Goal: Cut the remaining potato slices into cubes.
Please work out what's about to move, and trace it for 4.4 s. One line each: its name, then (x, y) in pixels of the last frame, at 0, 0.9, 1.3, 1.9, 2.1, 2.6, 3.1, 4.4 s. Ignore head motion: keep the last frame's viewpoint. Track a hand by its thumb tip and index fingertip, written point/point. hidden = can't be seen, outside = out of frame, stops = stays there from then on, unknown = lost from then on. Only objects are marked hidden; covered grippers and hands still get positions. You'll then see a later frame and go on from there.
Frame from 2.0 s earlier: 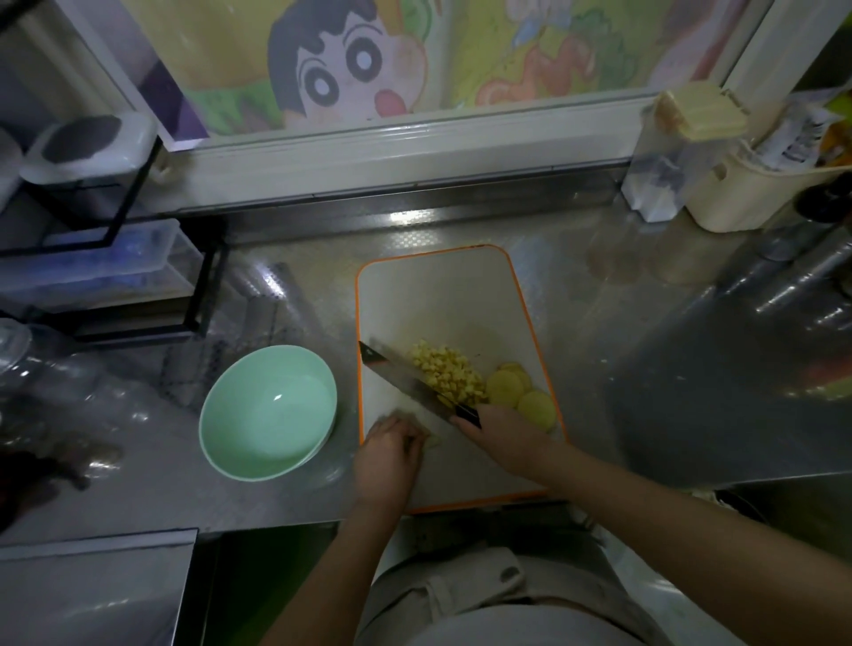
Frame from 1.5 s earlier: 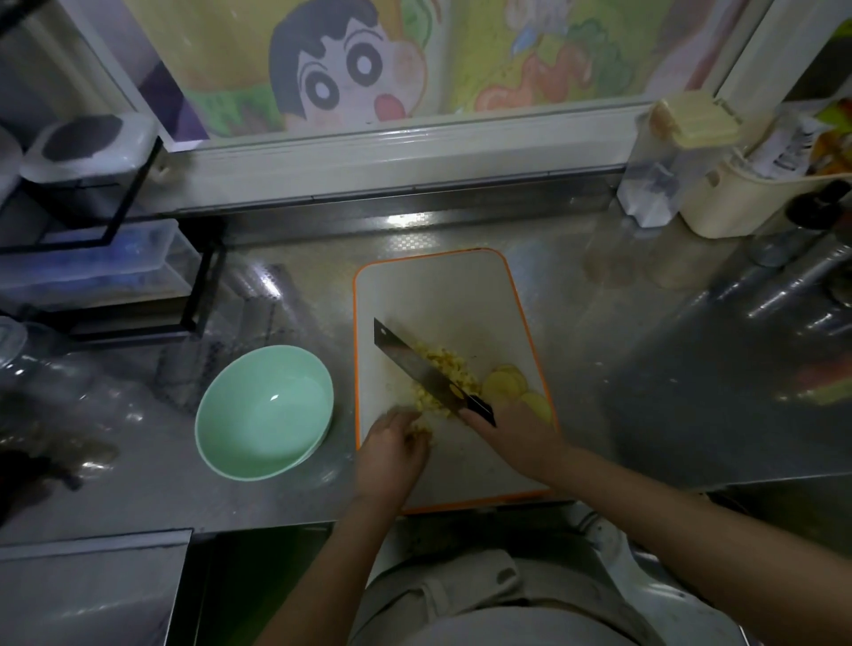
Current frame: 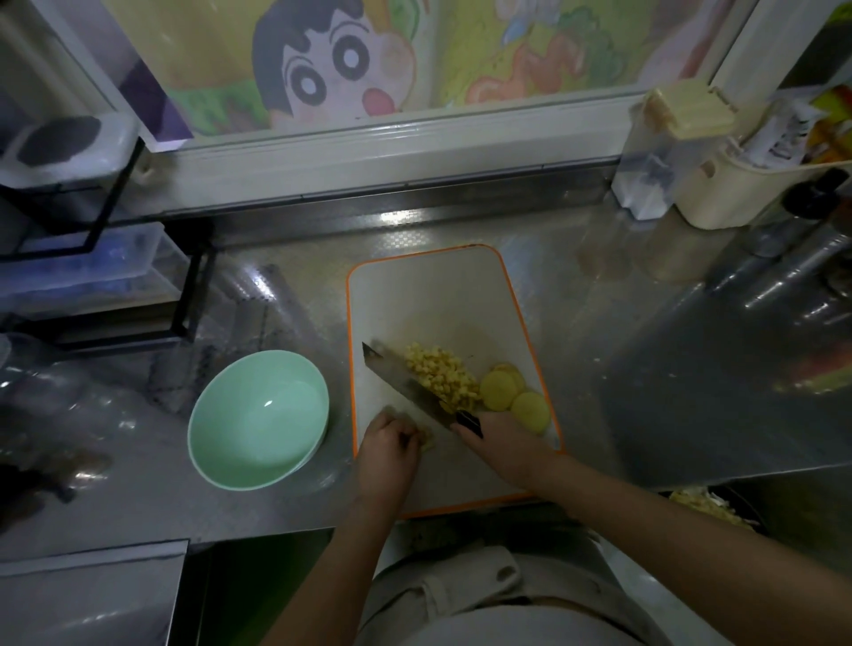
black-handled kitchen knife: (418, 390) (411, 419) (402, 428) (410, 388) (415, 387) (403, 427) (400, 423) (470, 409)
bunch of potato strips: (422, 434) (414, 442) (410, 443) (415, 430) (413, 430) (408, 450) (412, 447) hidden
left hand: (412, 434)/(414, 436) (400, 447)/(408, 445) (400, 441)/(407, 440) (399, 456)/(414, 444) (402, 450)/(404, 451) (410, 463)/(407, 469) (409, 461)/(411, 465) (464, 392)/(462, 356)
right hand: (454, 428)/(472, 443) (441, 451)/(465, 477) (437, 457)/(463, 482) (438, 425)/(466, 448) (445, 425)/(472, 449) (436, 457)/(459, 477) (443, 452)/(449, 440) (489, 427)/(516, 433)

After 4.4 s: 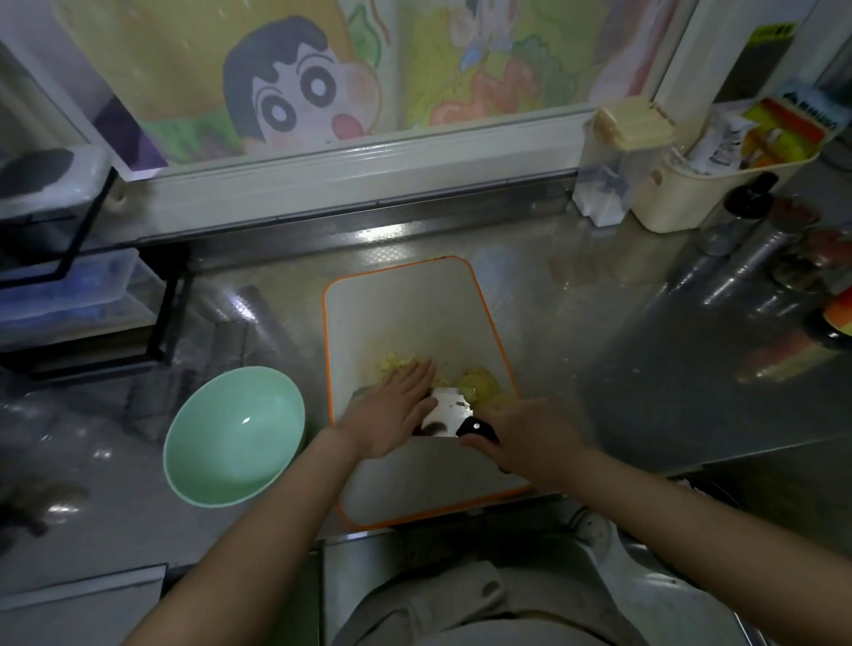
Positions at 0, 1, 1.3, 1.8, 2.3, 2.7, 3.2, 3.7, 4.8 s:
black-handled kitchen knife: (442, 412) (466, 400) (472, 396) (518, 345) (508, 350) (506, 352) (494, 351) (446, 371) (413, 390)
stack of potato slices: (477, 386) (477, 386) (477, 386) (477, 386) (481, 394) (473, 386) (462, 379) (376, 377) (381, 398)
pile of diced potato: (401, 369) (401, 369) (401, 369) (425, 370) (423, 365) (423, 365) (423, 365) (423, 365) (418, 373)
left hand: (436, 396)/(434, 362) (449, 426)/(455, 382) (421, 393)/(407, 363) (440, 376)/(439, 351) (480, 412)/(485, 371) (472, 395)/(476, 377) (459, 379)/(465, 368) (388, 377)/(383, 367) (380, 406)/(383, 396)
right hand: (460, 428)/(488, 433) (484, 421)/(492, 401) (499, 416)/(503, 397) (545, 374)/(546, 407) (536, 378)/(528, 406) (532, 379)/(530, 411) (520, 379)/(521, 411) (479, 395)/(483, 434) (440, 410)/(468, 438)

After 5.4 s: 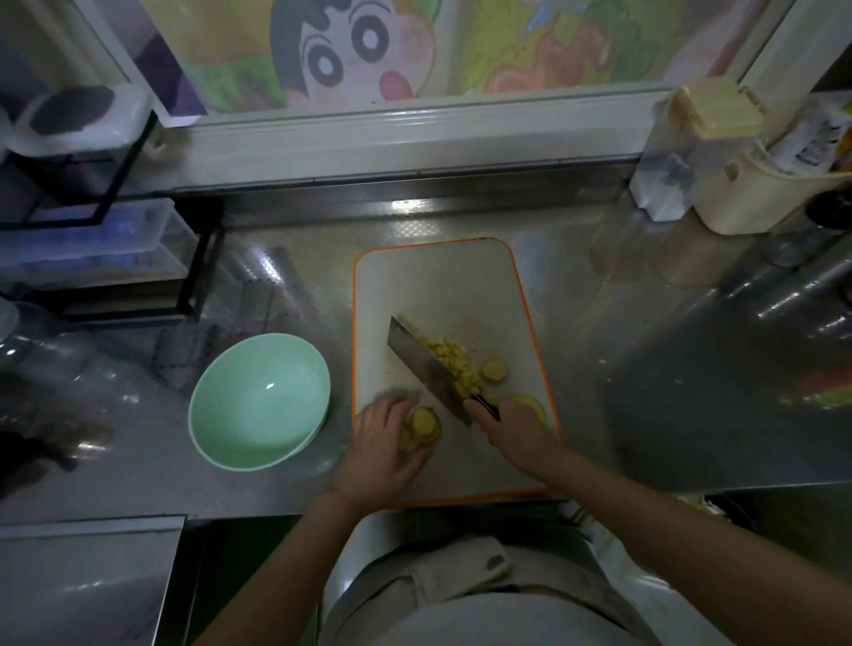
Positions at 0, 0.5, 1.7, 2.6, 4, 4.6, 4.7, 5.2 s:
black-handled kitchen knife: (438, 374) (439, 377) (440, 378) (432, 387) (428, 393) (424, 390) (419, 388) (413, 391)
stack of potato slices: (422, 425) (424, 427) (384, 439) (405, 420) stops
left hand: (431, 442)/(417, 400) (434, 446)/(423, 393) (374, 448)/(368, 423) (420, 437)/(392, 409) (410, 434)/(402, 392) (407, 411)/(395, 392) (401, 413)/(391, 400) (406, 414)/(402, 408)
right hand: (465, 401)/(491, 435) (464, 405)/(493, 440) (468, 407)/(494, 441) (464, 424)/(483, 452) (486, 436)/(483, 401) (461, 413)/(463, 436) (449, 416)/(475, 456) (441, 413)/(464, 439)

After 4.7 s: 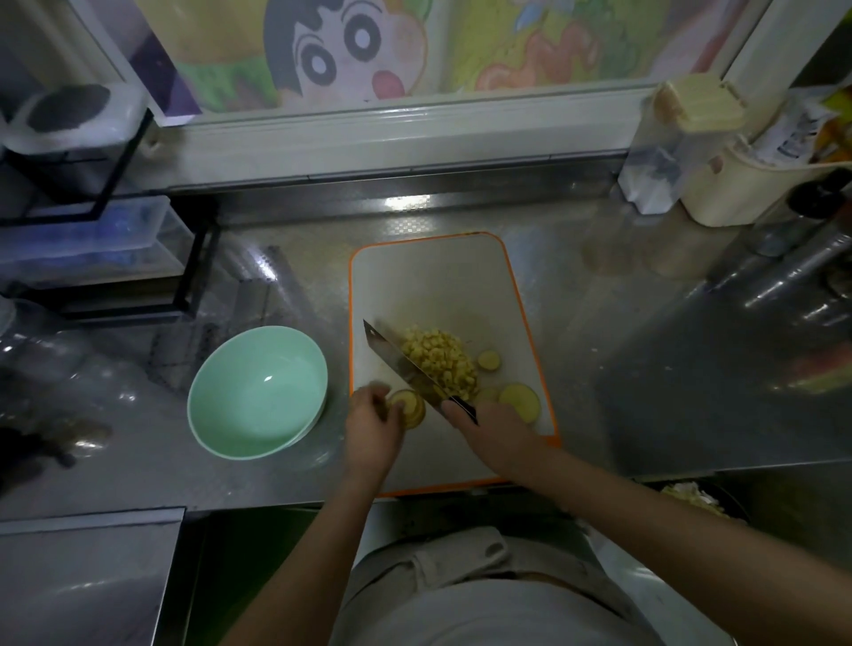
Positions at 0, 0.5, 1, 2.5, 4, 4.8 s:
black-handled kitchen knife: (415, 376) (409, 380) (408, 380) (410, 375) (398, 373) (410, 367)
left hand: (397, 403)/(387, 391) (402, 404)/(399, 398) (400, 406)/(402, 401) (397, 404)/(389, 403) stops
right hand: (445, 402)/(471, 441) (437, 399)/(460, 426) (439, 410)/(461, 426) (437, 405)/(467, 429) (427, 407)/(450, 428) (437, 400)/(464, 427)

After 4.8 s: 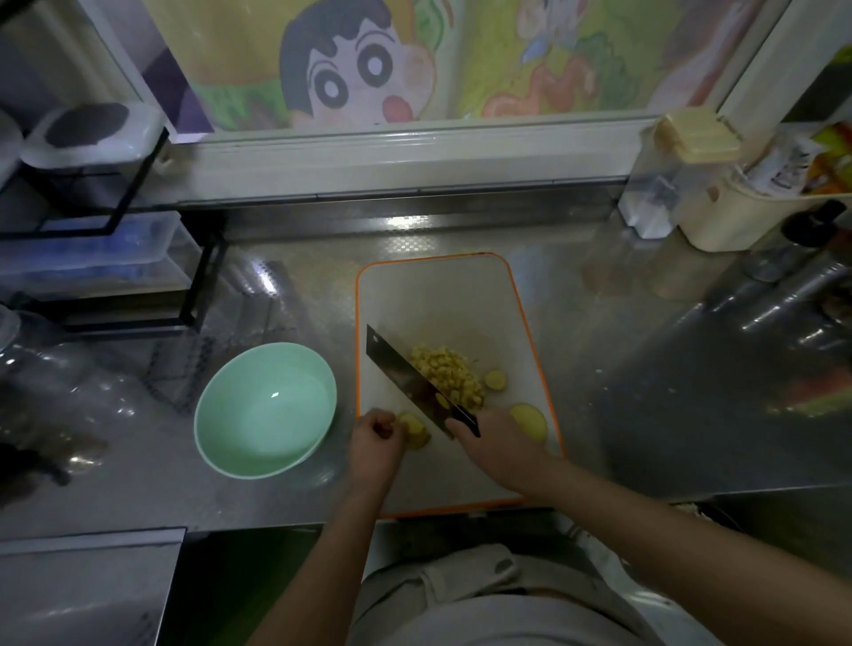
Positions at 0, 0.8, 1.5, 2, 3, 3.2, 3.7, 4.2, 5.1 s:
black-handled kitchen knife: (419, 386) (416, 413) (403, 409) (408, 401) (417, 416) (417, 418) (411, 418) (406, 417) (424, 395)
right hand: (447, 419)/(474, 447) (446, 447)/(472, 468) (434, 440)/(444, 443) (435, 434)/(456, 458) (445, 447)/(469, 472) (443, 450)/(467, 471) (439, 454)/(460, 477) (435, 447)/(448, 462) (452, 430)/(470, 452)

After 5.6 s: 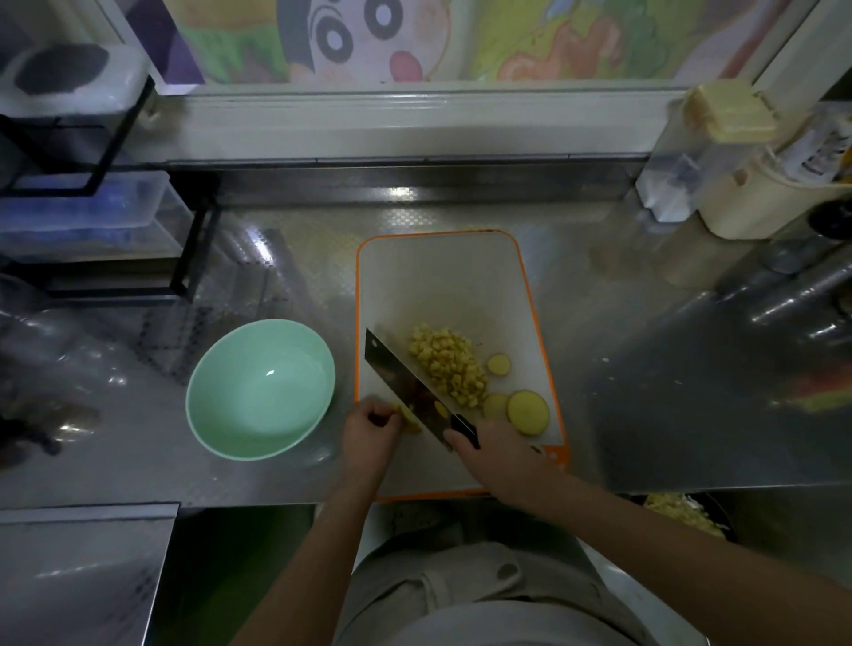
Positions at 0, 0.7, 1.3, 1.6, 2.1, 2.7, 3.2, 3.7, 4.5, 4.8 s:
black-handled kitchen knife: (418, 394) (408, 399) (402, 398) (393, 395) (396, 390) (424, 371) (419, 390) stops
right hand: (443, 426)/(465, 447) (436, 430)/(451, 449) (430, 432)/(449, 450) (423, 427)/(436, 438) (426, 421)/(444, 443) (448, 412)/(465, 438) (443, 426)/(457, 440) (440, 430)/(453, 446) (438, 436)/(455, 457) (437, 433)/(452, 455)

